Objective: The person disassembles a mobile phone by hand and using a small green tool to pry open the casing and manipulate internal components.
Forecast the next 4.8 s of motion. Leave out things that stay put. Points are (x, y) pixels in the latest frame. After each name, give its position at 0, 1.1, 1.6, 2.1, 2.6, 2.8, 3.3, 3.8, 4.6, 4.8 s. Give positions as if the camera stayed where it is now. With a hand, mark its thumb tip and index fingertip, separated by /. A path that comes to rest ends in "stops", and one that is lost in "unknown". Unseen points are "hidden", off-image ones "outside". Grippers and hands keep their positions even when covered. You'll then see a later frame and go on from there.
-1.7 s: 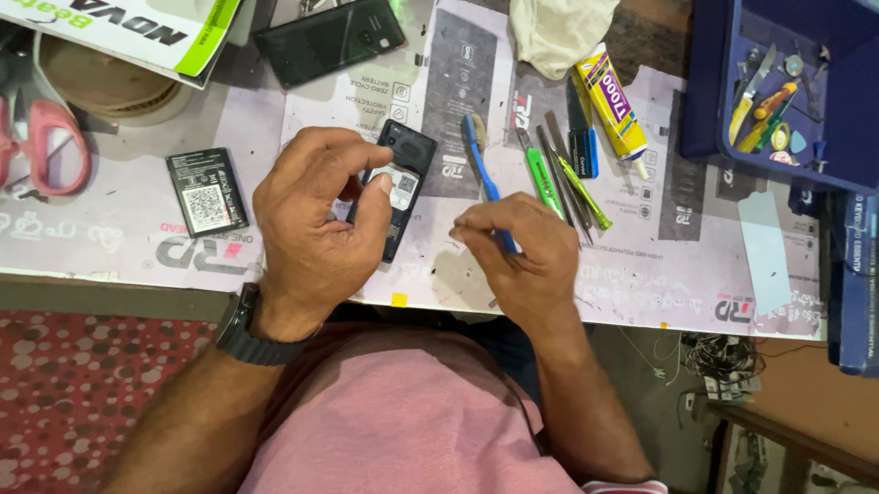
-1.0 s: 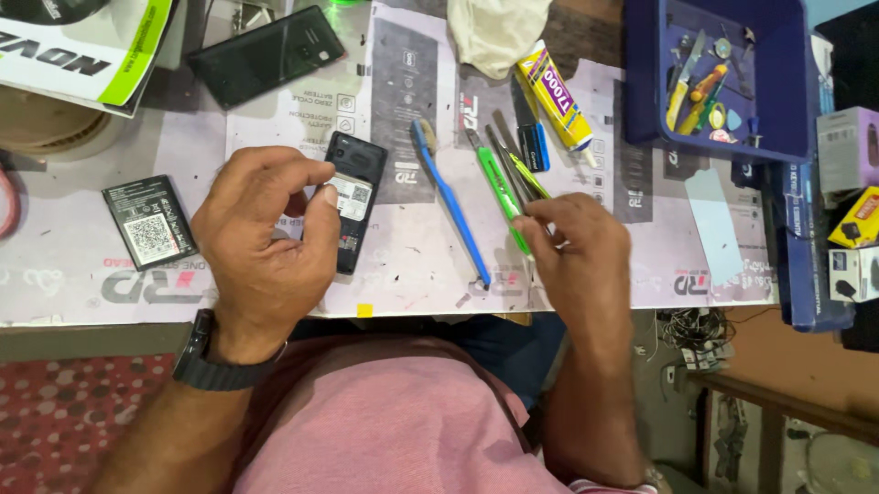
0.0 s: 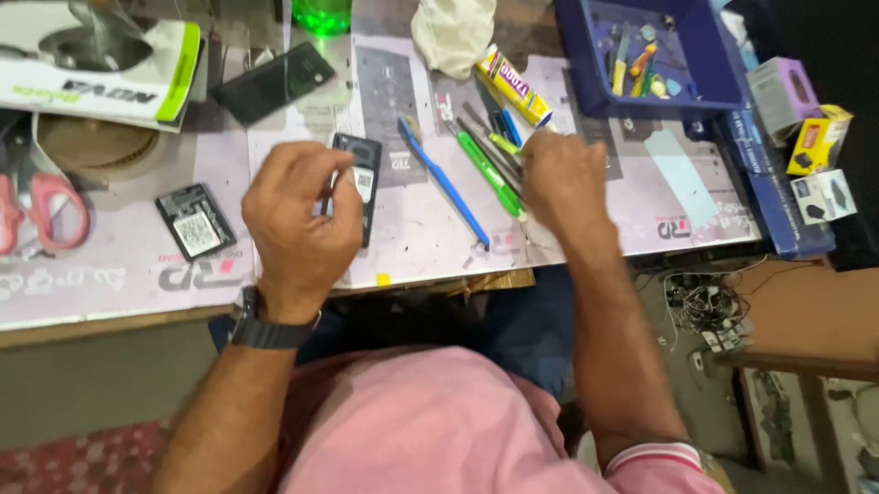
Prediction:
small green screwdriver: (514, 152) (472, 124) (462, 137) (445, 139) (451, 130) (452, 139) (426, 164) (437, 128) (457, 117) (458, 116)
left hand: (340, 166)/(345, 150) (351, 154)/(351, 136) (391, 169)/(386, 141) (394, 169)/(389, 162) (398, 173)/(390, 166) (395, 170)/(388, 160) (390, 182)/(388, 158) (394, 178)/(390, 163) (383, 160)/(377, 143) (381, 161)/(378, 145)
right hand: (533, 150)/(530, 152) (478, 129)/(485, 103) (475, 136)/(480, 110) (444, 154)/(455, 125) (412, 165)/(424, 138) (412, 169)/(426, 146) (382, 181)/(406, 152) (392, 161)/(413, 148) (440, 127)/(452, 119) (443, 123)/(452, 121)

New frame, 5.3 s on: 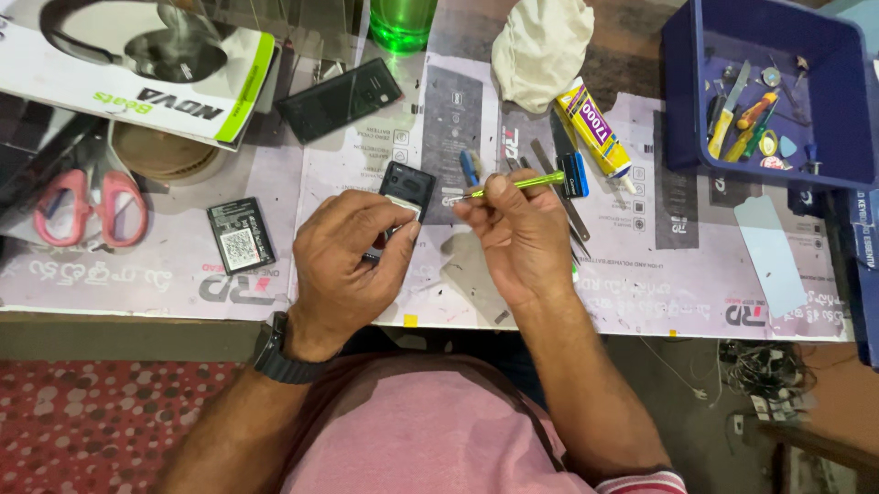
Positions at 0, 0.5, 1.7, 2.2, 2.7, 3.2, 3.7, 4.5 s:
small green screwdriver: (511, 185) (529, 209) (521, 195) (509, 192) (584, 164) (544, 120) (550, 115) (505, 181)
left hand: (411, 225)/(407, 215) (396, 216)/(391, 209) (426, 242)/(423, 230) (401, 219)/(398, 211) (398, 218)/(398, 208) (397, 222)/(397, 212) (397, 220)/(398, 211) (418, 235)/(407, 212)
right hand: (498, 183)/(503, 187) (495, 215)/(560, 161) (495, 204)/(564, 147) (480, 199)/(550, 146) (561, 164)/(628, 125) (541, 114)/(575, 80) (548, 107)/(589, 70) (511, 176)/(539, 130)

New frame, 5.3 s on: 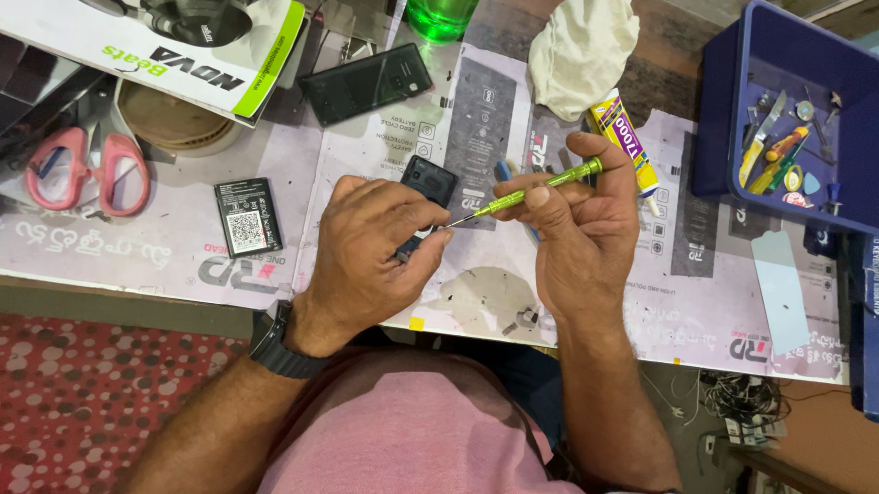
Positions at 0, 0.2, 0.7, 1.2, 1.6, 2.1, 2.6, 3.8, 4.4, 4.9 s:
small green screwdriver: (523, 196) (521, 197) (530, 214) (527, 213) (525, 215) (531, 203) (525, 173) (523, 172) (521, 176) (511, 194)
left hand: (446, 237)/(442, 219) (444, 235)/(441, 223) (444, 236)/(436, 228) (444, 236)/(435, 231) (442, 235)/(434, 233) (447, 238)/(428, 192) (442, 244)/(433, 188) (442, 245)/(431, 191) (439, 245)/(433, 191) (424, 260)/(429, 204)
right hand: (537, 190)/(568, 140) (534, 191)/(564, 142) (533, 212)/(583, 181) (529, 213)/(578, 178) (521, 215)/(573, 183) (530, 202)/(581, 175) (523, 174)/(568, 141) (518, 173)/(559, 140) (515, 172)/(558, 143) (504, 195)/(542, 158)

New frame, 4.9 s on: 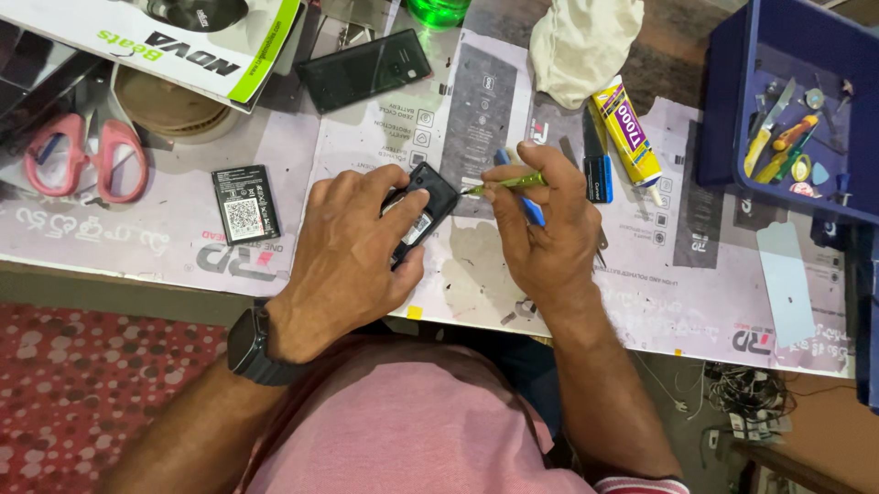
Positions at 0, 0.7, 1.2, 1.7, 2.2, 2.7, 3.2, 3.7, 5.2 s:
small green screwdriver: (504, 185) (493, 192) (500, 189) (510, 179) (513, 183) (527, 199) (518, 202) (515, 202) (489, 195)
left hand: (418, 252)/(422, 195) (419, 261)/(422, 201) (418, 261)/(421, 201) (416, 259)/(421, 200) (416, 255)/(421, 196) (403, 243)/(417, 189) stops
right hand: (497, 186)/(534, 149) (489, 197)/(509, 146) (492, 189)/(524, 137) (504, 176)/(547, 130) (510, 178)/(546, 142) (528, 199)/(571, 166) (515, 207)/(552, 168) (506, 206)/(543, 170) (478, 200)/(496, 152)

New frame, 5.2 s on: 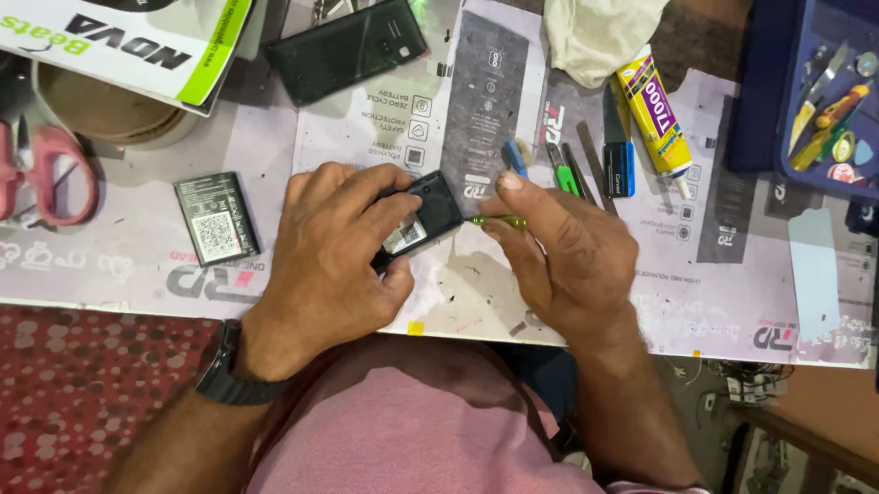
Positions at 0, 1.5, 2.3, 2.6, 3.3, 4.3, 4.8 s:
small green screwdriver: (497, 221) (487, 221) (491, 223) (492, 223) (482, 229) (487, 227) (494, 224)
right hand: (483, 220)/(507, 175) (472, 214)/(491, 177) (475, 223)/(498, 182) (473, 223)/(501, 186) (474, 231)/(502, 208) (474, 237)/(498, 205) (496, 222)/(495, 180)

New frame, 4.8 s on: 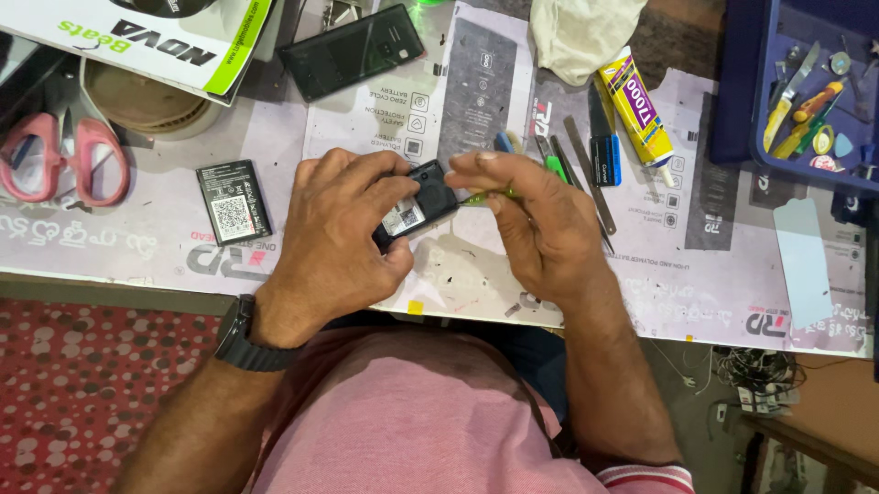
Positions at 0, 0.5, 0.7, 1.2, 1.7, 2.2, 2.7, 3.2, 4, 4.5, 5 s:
right hand: (488, 196)/(485, 154) (481, 194)/(491, 164) (486, 194)/(488, 159) (487, 198)/(487, 170) (494, 192)/(495, 153) (475, 201)/(483, 163) (480, 200)/(500, 164) (487, 201)/(495, 149) (486, 194)/(472, 169) (484, 192)/(470, 162) (484, 194)/(469, 157)

